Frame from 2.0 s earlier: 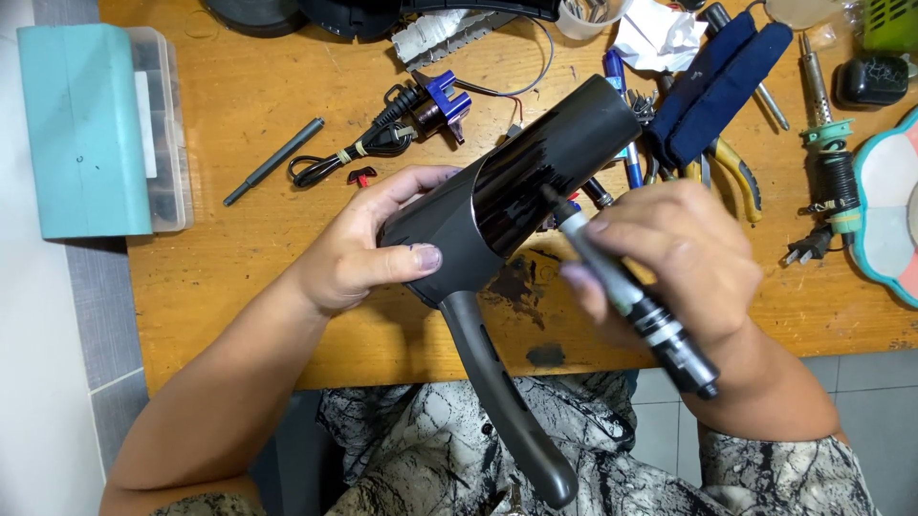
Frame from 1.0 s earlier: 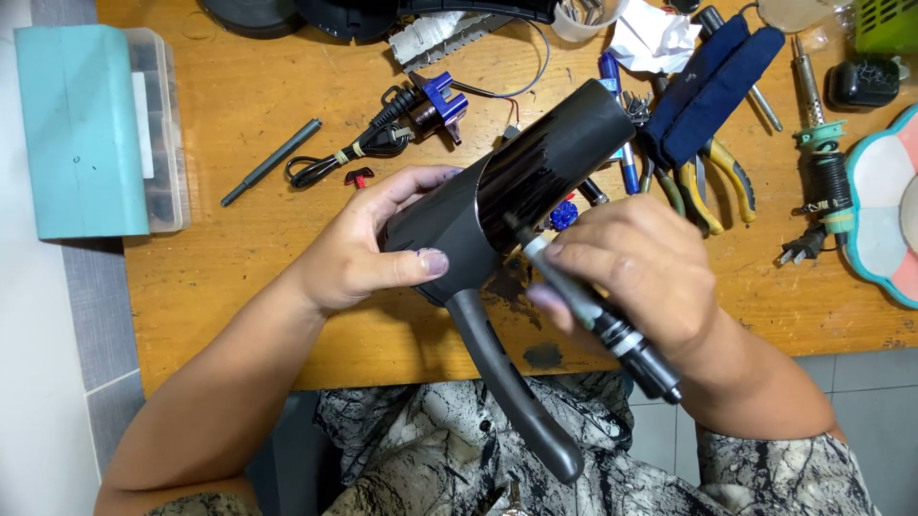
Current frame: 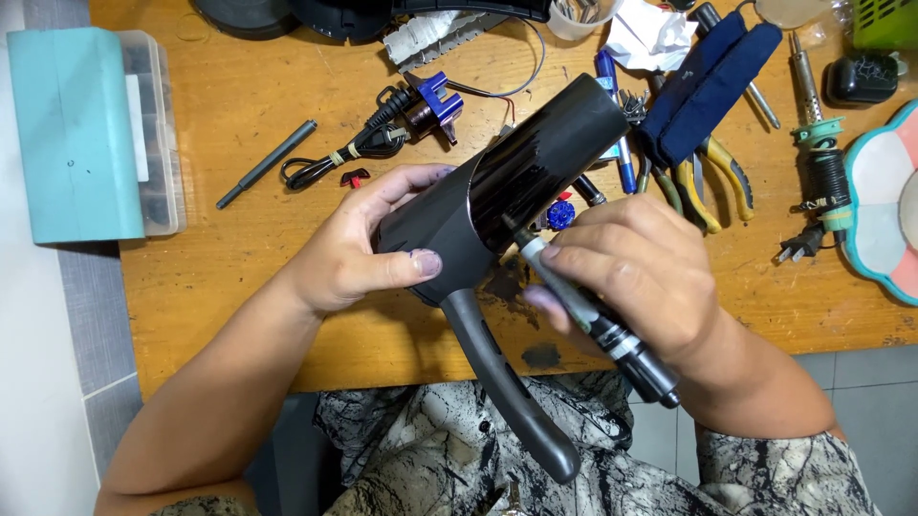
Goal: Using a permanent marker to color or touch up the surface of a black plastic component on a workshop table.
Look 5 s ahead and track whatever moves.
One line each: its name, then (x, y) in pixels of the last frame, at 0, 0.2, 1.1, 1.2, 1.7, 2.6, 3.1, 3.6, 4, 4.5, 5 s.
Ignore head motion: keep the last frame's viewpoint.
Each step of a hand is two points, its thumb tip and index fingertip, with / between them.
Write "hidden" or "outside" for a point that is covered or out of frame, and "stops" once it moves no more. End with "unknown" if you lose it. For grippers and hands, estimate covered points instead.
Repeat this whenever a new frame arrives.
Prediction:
black permanent marker: (595, 318) (593, 322) (629, 301) (634, 298) (620, 305) (609, 316) (604, 315) (639, 294) (616, 310) (628, 307) (638, 299)
left hand: (433, 265)/(459, 178) (431, 264)/(458, 178) (429, 262)/(456, 177) (427, 261)/(455, 178) (424, 259)/(453, 175) (418, 256)/(455, 180) (421, 256)/(456, 179) (415, 254)/(456, 179) (405, 245)/(452, 179) stops
right hand: (536, 302)/(558, 266) (534, 308)/(555, 272) (571, 269)/(589, 243) (575, 269)/(593, 241) (561, 280)/(579, 250) (541, 301)/(563, 266) (535, 308)/(558, 270) (574, 258)/(599, 234) (562, 287)/(584, 252) (560, 283)/(586, 251) (570, 287)/(593, 250)

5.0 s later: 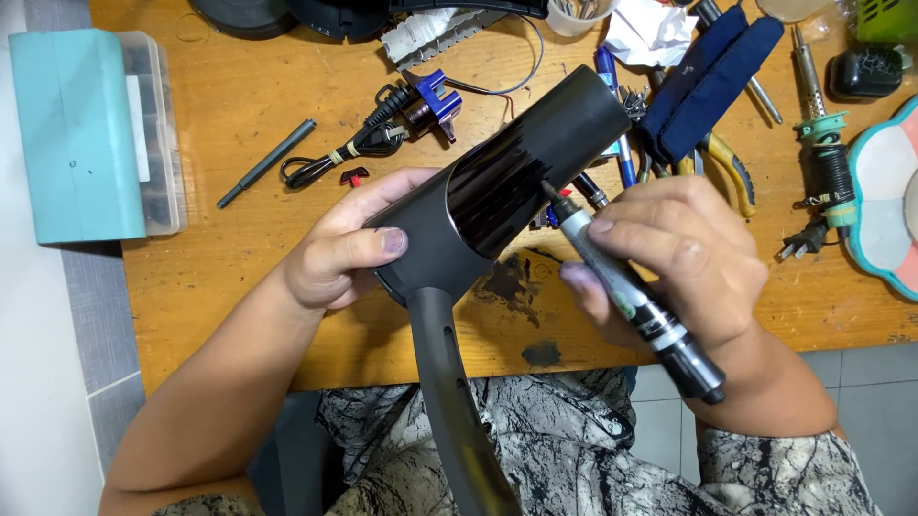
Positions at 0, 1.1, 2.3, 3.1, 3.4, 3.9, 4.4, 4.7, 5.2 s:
black permanent marker: (635, 298) (614, 310) (636, 290) (600, 318) (595, 323) (634, 290) (595, 323) (604, 314) (621, 301)
left hand: (400, 243)/(452, 184) (395, 234)/(449, 182) (392, 227)/(453, 186) (389, 225)/(454, 186) (389, 221)/(455, 186) (385, 219)/(455, 187) (385, 215)/(455, 184) stops
right hand: (566, 286)/(590, 249) (544, 295)/(568, 258) (565, 273)/(591, 235) (543, 305)/(564, 261) (541, 307)/(559, 267) (563, 267)/(589, 235) (536, 309)/(558, 266) (541, 296)/(566, 255) (555, 286)/(578, 249)

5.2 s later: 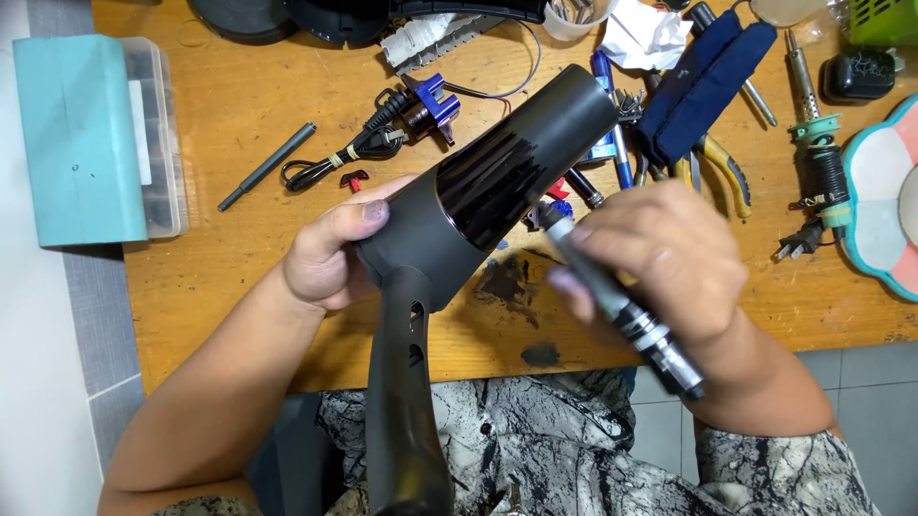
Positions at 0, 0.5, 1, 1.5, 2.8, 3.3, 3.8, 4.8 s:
black permanent marker: (620, 301) (617, 307) (606, 316) (624, 304) (609, 313) (601, 318) (623, 305) (630, 296)
left hand: (381, 215)/(459, 185) (379, 211)/(460, 189) (371, 201)/(440, 201) (371, 200)/(439, 202) (374, 199)/(437, 208) (366, 195)/(412, 220) (368, 184)/(457, 194) (363, 181)/(460, 191)
right hand: (554, 286)/(577, 250) (546, 295)/(569, 252) (545, 299)/(568, 260) (555, 283)/(578, 246) (542, 301)/(566, 263) (543, 298)/(566, 260) (550, 287)/(575, 253) (562, 271)/(590, 239)

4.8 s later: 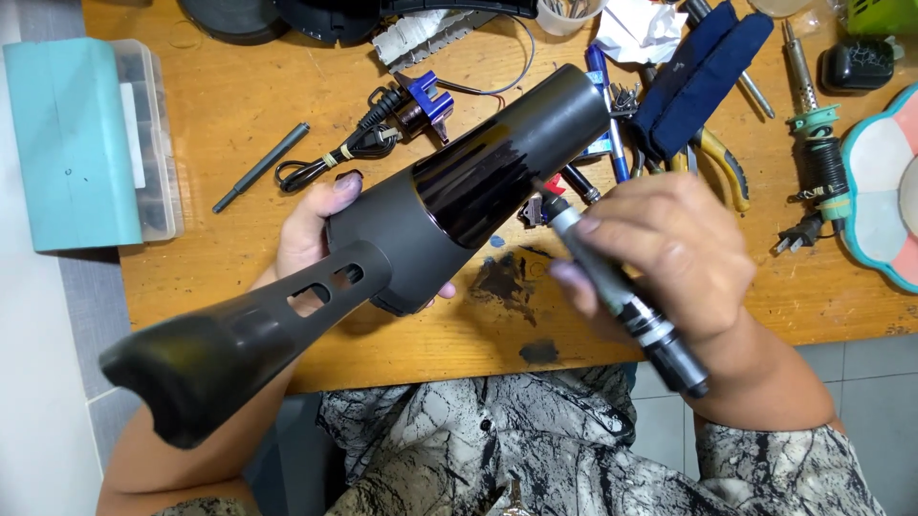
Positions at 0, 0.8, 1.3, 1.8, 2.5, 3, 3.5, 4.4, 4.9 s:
black plastic hair dryer shell: (446, 205) (454, 231) (498, 178) (461, 156) (489, 184) stops
black permanent marker: (624, 294) (718, 148) (739, 102) (842, 115) (681, 310) (656, 280) (659, 270) stops
left hand: (354, 181)/(453, 190) (365, 186)/(458, 218) (331, 227)/(387, 157) (375, 213)/(427, 173) (473, 284)/(438, 163) (487, 287)/(451, 156) (484, 285)/(446, 152) stops
right hand: (556, 269)/(583, 237) (647, 185)/(714, 91) (688, 109)/(714, 38) (802, 105)/(842, 27) (611, 293)/(635, 254) (578, 263)/(613, 221) (587, 254)/(613, 214) (585, 252)/(612, 207) (585, 249)/(617, 206)

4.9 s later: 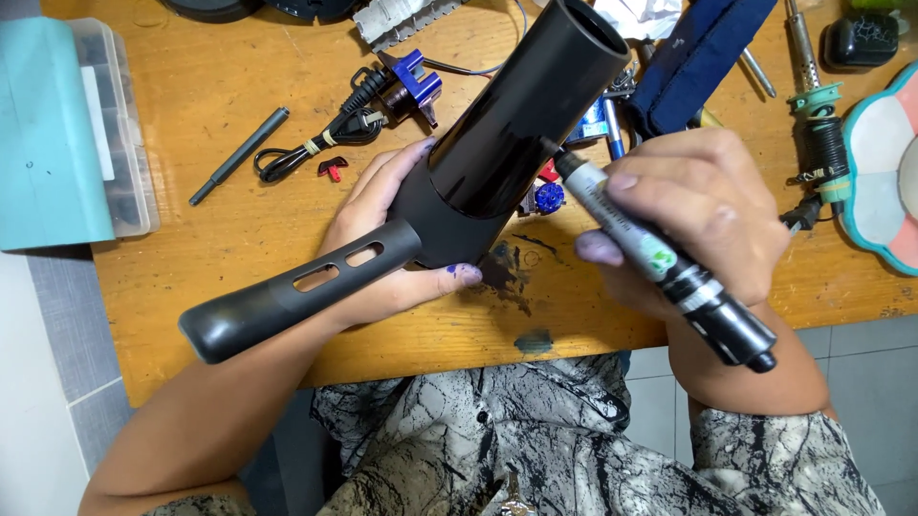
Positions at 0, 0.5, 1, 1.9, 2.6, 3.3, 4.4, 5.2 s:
black permanent marker: (660, 258) (668, 259) (674, 264) (643, 283) (657, 277) (665, 265) (672, 264) (663, 278)
left hand: (475, 275)/(430, 136) (474, 275)/(428, 136) (476, 276)/(429, 136) (465, 275)/(430, 139) (454, 275)/(430, 143) (448, 275)/(430, 142) (443, 275)/(429, 143) (439, 280)/(424, 150)
right hand: (582, 240)/(615, 194) (589, 247)/(621, 199) (598, 239)/(635, 190) (572, 257)/(597, 222) (570, 259)/(599, 218) (584, 247)/(615, 201) (594, 245)/(625, 201) (585, 257)/(616, 210)

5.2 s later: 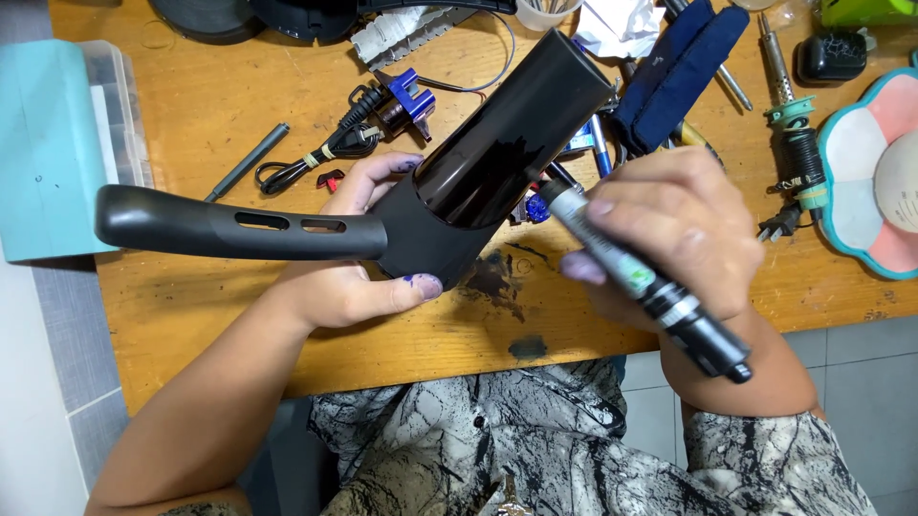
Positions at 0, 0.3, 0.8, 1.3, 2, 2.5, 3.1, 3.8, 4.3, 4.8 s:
black plastic hair dryer shell: (463, 189) (463, 188) (460, 188) (462, 190) (460, 188) (458, 190) (456, 192) (456, 193) (444, 189) (462, 238)
black permanent marker: (643, 280) (651, 270) (643, 275) (634, 277) (634, 280) (648, 277) (634, 288) (667, 272) (812, 252) (709, 132)
left hand: (432, 285)/(417, 161) (430, 286)/(418, 163) (425, 282)/(419, 162) (419, 279)/(420, 165) (413, 280)/(419, 166) (409, 282)/(421, 169) (405, 284)/(421, 173) (401, 284)/(419, 175) (364, 266)/(416, 195) (360, 287)/(412, 207)
right hand: (569, 260)/(597, 216) (572, 252)/(600, 212) (572, 255)/(599, 215) (565, 251)/(592, 214) (563, 258)/(590, 219) (571, 255)/(597, 223) (565, 267)/(594, 222) (597, 254)/(624, 218) (755, 231)/(812, 216) (662, 187)/(689, 88)

